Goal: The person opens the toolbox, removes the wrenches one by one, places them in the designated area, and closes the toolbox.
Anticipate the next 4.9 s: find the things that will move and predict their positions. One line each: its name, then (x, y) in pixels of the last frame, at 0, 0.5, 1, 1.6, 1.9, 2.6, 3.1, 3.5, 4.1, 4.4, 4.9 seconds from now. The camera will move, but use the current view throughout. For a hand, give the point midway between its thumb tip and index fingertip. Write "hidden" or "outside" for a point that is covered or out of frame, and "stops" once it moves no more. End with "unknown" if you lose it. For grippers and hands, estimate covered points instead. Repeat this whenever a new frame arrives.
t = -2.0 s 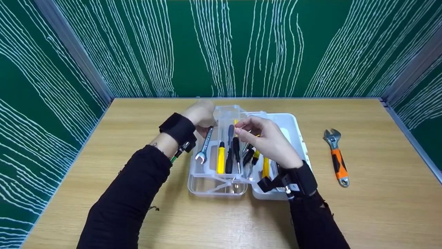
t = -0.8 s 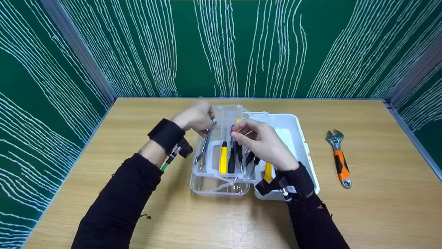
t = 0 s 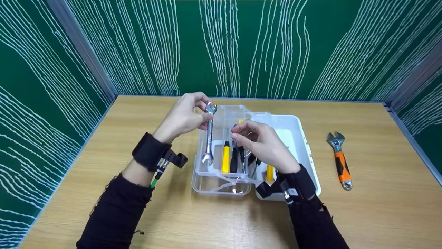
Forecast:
silver open-ended wrench: (209, 134) (216, 128) (228, 127) (236, 128) (236, 128) (239, 127) (245, 125) (260, 123) (282, 125) (296, 126) (316, 129)
left hand: (222, 111) (224, 103) (236, 103) (243, 104) (242, 103) (223, 109) (210, 110) (209, 113) (209, 117) stops
right hand: (241, 134) (240, 134) (239, 135) (242, 133) (243, 132) (246, 131) (252, 128) (266, 127) (290, 129) (303, 130) (323, 131)

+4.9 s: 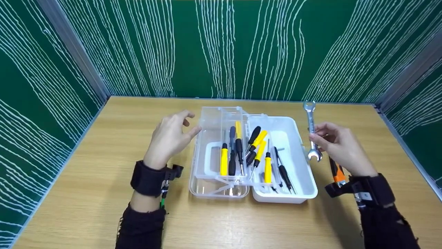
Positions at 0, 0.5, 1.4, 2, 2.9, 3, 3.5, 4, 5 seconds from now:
silver open-ended wrench: (311, 131) (328, 135) (347, 148) (354, 159) stops
left hand: (207, 121) (207, 122) (203, 123) (203, 124) (203, 124) (204, 125) (203, 126) (203, 126) (200, 132)
right hand: (318, 132) (333, 137) (352, 149) (360, 160) (362, 164) (362, 164) (360, 165) (363, 157) (310, 138)

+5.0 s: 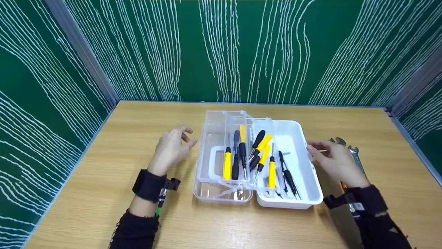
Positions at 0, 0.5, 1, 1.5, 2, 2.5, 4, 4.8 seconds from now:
white plastic toolbox with clear lid: (257, 160) (257, 160) (257, 160) (256, 160) (244, 160) (241, 159) (248, 157) (257, 156)
left hand: (204, 136) (207, 153) (206, 166) (208, 169) (196, 166) (195, 160) (210, 135) (234, 141)
right hand: (316, 142) (313, 144) (312, 144) (310, 143) (302, 146) stops

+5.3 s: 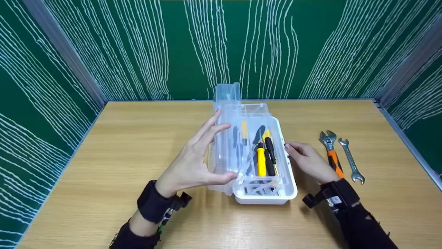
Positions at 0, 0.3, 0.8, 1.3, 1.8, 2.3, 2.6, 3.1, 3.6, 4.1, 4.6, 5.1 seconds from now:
left hand: (241, 149) (246, 150) (258, 153) (274, 157) (282, 162) (289, 164) (292, 165) (295, 173) (296, 169) (248, 134) (244, 133) (244, 133)

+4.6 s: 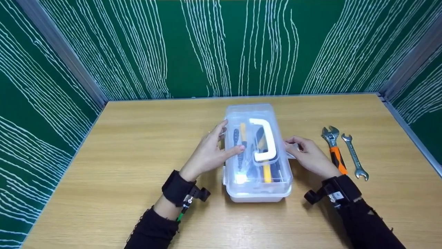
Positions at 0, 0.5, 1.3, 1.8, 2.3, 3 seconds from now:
right hand: (290, 142) (298, 133) (292, 136) (291, 139) (291, 141) (288, 142)

